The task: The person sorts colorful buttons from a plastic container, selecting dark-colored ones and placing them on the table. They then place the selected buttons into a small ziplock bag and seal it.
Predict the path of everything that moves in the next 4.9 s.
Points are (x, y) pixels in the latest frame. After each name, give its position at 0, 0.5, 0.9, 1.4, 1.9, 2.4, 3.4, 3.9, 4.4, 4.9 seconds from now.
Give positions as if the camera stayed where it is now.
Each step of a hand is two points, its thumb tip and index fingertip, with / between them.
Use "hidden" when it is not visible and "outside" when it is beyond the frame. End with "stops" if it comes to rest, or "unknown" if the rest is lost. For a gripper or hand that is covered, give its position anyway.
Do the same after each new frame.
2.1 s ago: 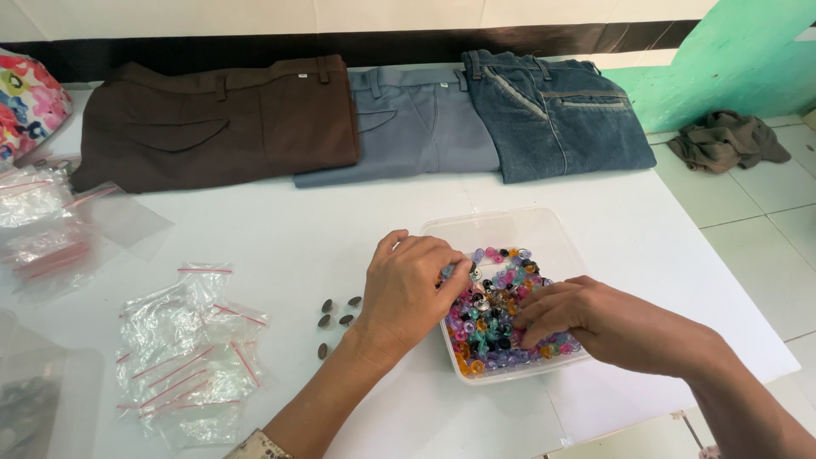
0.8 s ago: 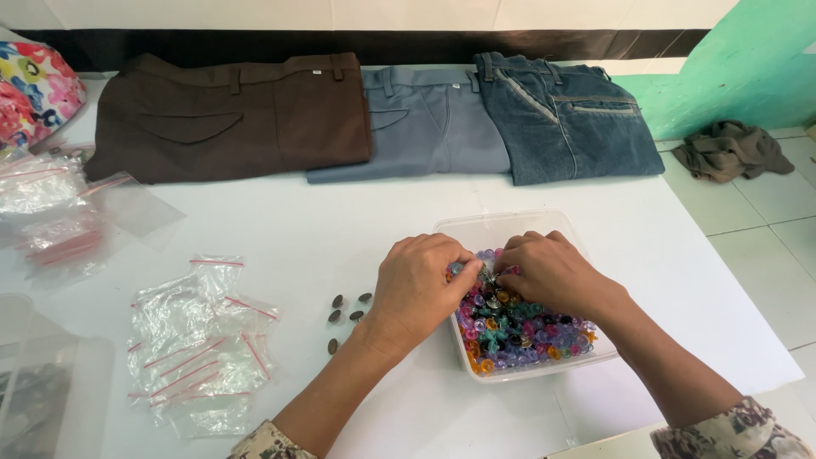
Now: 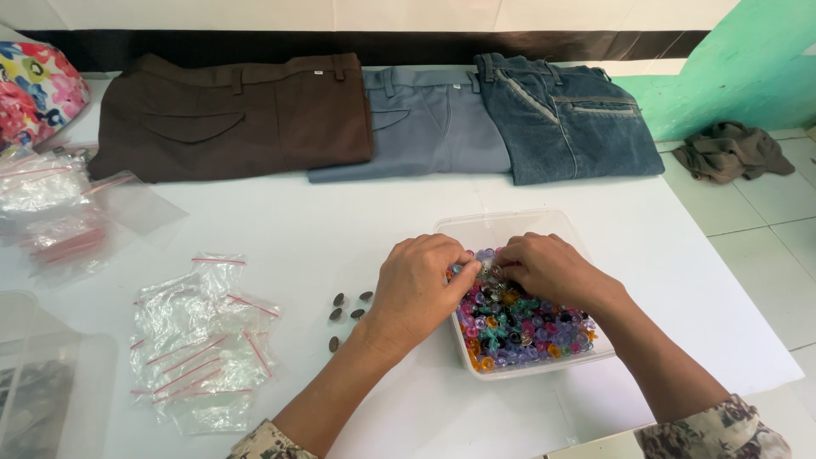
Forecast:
right hand: (503, 272)/(498, 273) (487, 266)/(485, 265) (485, 273)/(474, 261) (494, 261)/(481, 253) (479, 266)/(472, 262) (492, 270)/(483, 268) (488, 263)/(482, 268) (545, 274)/(528, 264) (589, 251)/(530, 237) (544, 265)/(539, 267)

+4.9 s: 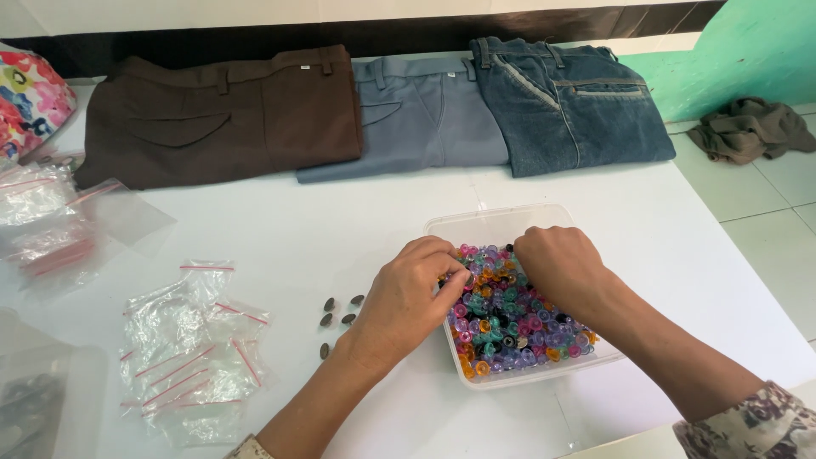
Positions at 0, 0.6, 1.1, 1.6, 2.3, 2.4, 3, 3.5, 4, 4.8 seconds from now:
dark metal button: (469, 278) (471, 279) (419, 283) (323, 380) (331, 375) (332, 374) (326, 380) (332, 375) (331, 372) (327, 370)
dark metal button: hidden hidden (508, 270) (350, 387) (353, 375) (353, 374) (359, 368) stops
left hand: (464, 272)/(457, 276) (466, 273)/(459, 277) (407, 281)/(409, 279) (309, 384)/(308, 386) (320, 378)/(318, 375) (321, 376)/(319, 372) (311, 379)/(314, 371) (321, 378)/(318, 367) (322, 379)/(318, 365) (313, 380)/(316, 368)
right hand: (545, 261)/(540, 263) (558, 269)/(549, 271) (518, 270)/(512, 265) (363, 393)/(354, 389) (363, 380)/(360, 366) (363, 380)/(361, 366) (368, 377)/(361, 361) stops

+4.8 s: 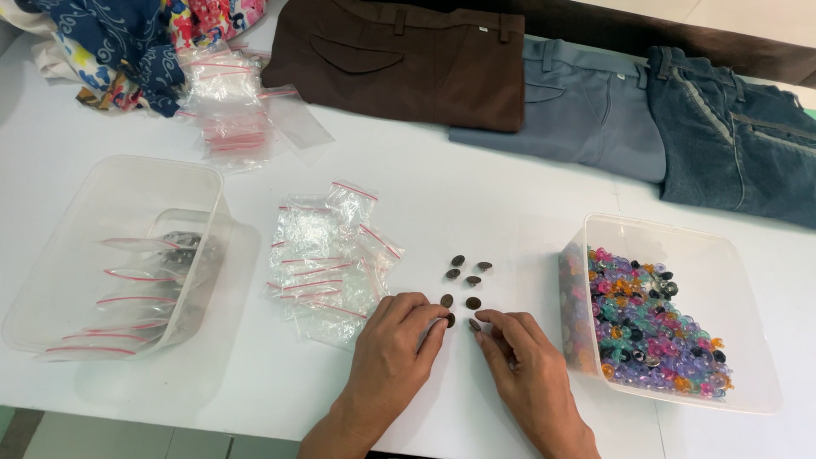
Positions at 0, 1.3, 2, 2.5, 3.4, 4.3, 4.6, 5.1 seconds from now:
left hand: (441, 323)/(444, 313) (432, 317)/(442, 308) (518, 343)/(524, 333) (658, 329)/(676, 324) (645, 303)/(651, 302) (643, 301)/(653, 301) (643, 300)/(652, 300) (669, 315)/(683, 272)
right hand: (482, 339)/(478, 317) (482, 339)/(481, 310) (635, 442)/(624, 423) (803, 408)/(744, 377) (677, 277)/(674, 299) (692, 271)/(689, 292) (682, 273)/(673, 294) (675, 296)/(650, 287)

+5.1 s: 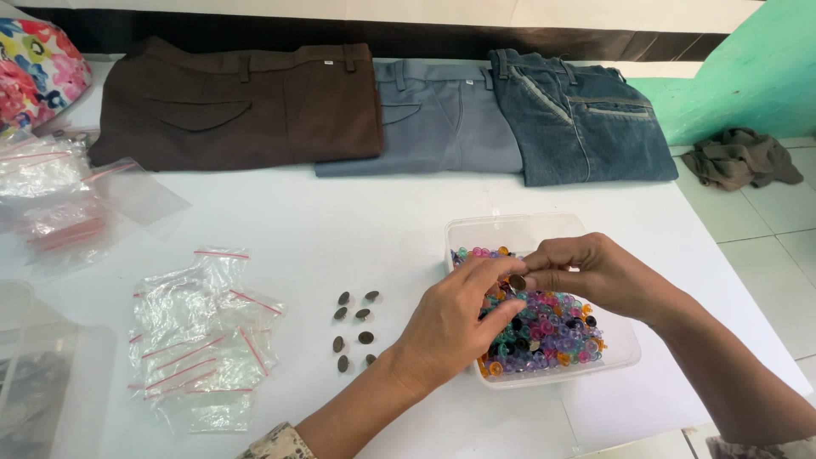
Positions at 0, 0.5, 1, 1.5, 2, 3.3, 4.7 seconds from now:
left hand: (520, 305)/(521, 263) (513, 297)/(513, 294) (506, 291)/(510, 283) (503, 290)/(511, 275) stops
right hand: (527, 283)/(509, 279) (526, 287)/(506, 284) (557, 278)/(525, 260) (621, 300)/(560, 311) (590, 274)/(526, 255) (555, 269)/(555, 276) (582, 312)/(510, 289)

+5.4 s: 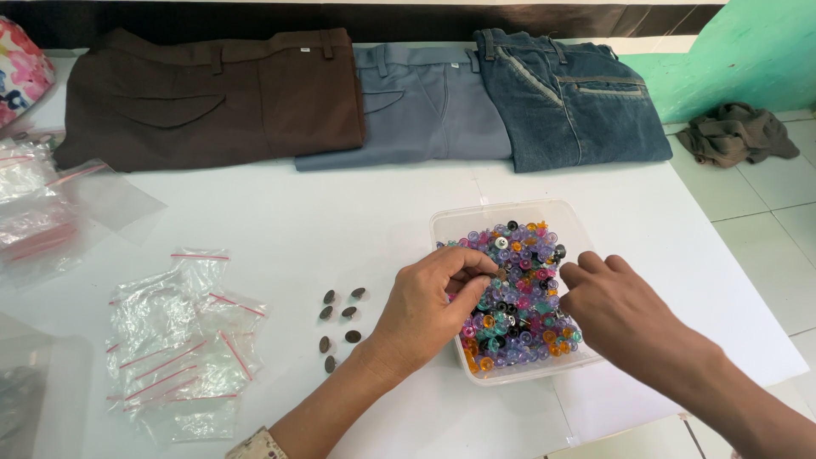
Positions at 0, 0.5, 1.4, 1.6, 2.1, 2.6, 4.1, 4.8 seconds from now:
dark metal button: (497, 274) (497, 276) (493, 280) (386, 305) (321, 405) (328, 390) (322, 388) hidden
dark metal button: hidden hidden (514, 291) (474, 338) (358, 389) (355, 385) (359, 382) hidden
left hand: (485, 282)/(495, 271) (483, 282)/(490, 273) (482, 286)/(491, 273) (383, 312)/(392, 297) (318, 410)/(330, 397) (326, 394)/(329, 380) (321, 391)/(330, 376) (117, 449)/(123, 429)
right hand: (590, 307)/(587, 331) (583, 303)/(580, 311) (524, 294)/(515, 296) (490, 337)/(476, 326) (366, 386)/(361, 374) (365, 382)/(364, 370) (372, 379)/(369, 370) (262, 393)/(251, 376)

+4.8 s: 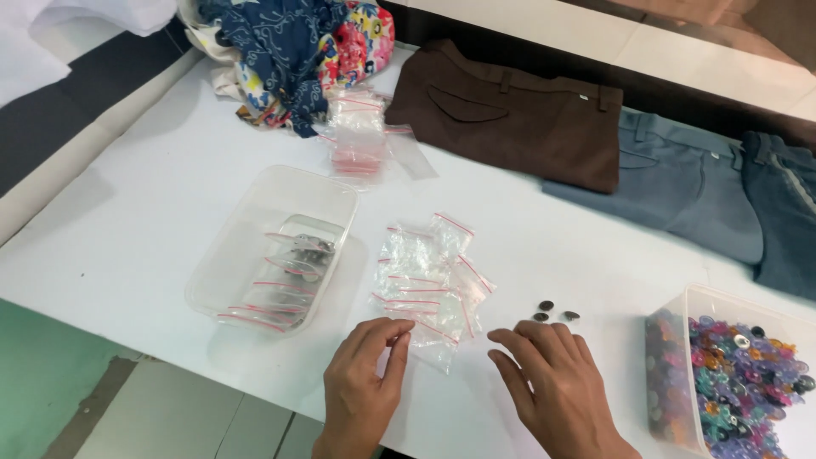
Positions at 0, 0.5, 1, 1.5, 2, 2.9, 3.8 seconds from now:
small clear ziplock bag: (465, 283) (457, 270) (468, 291) (572, 274) (556, 288) (560, 306) (537, 287)
left hand: (400, 337)/(409, 324) (390, 336)/(396, 325) (471, 320)/(457, 272) (584, 267)/(569, 275) (569, 279)/(547, 293) (568, 340)/(579, 282) (559, 311)/(560, 265)
right hand: (498, 355)/(493, 337) (446, 291)/(439, 278) (515, 311)/(502, 297) (604, 295)/(612, 270) (569, 311)/(572, 289) (576, 329)/(567, 319) (569, 320)/(562, 302)

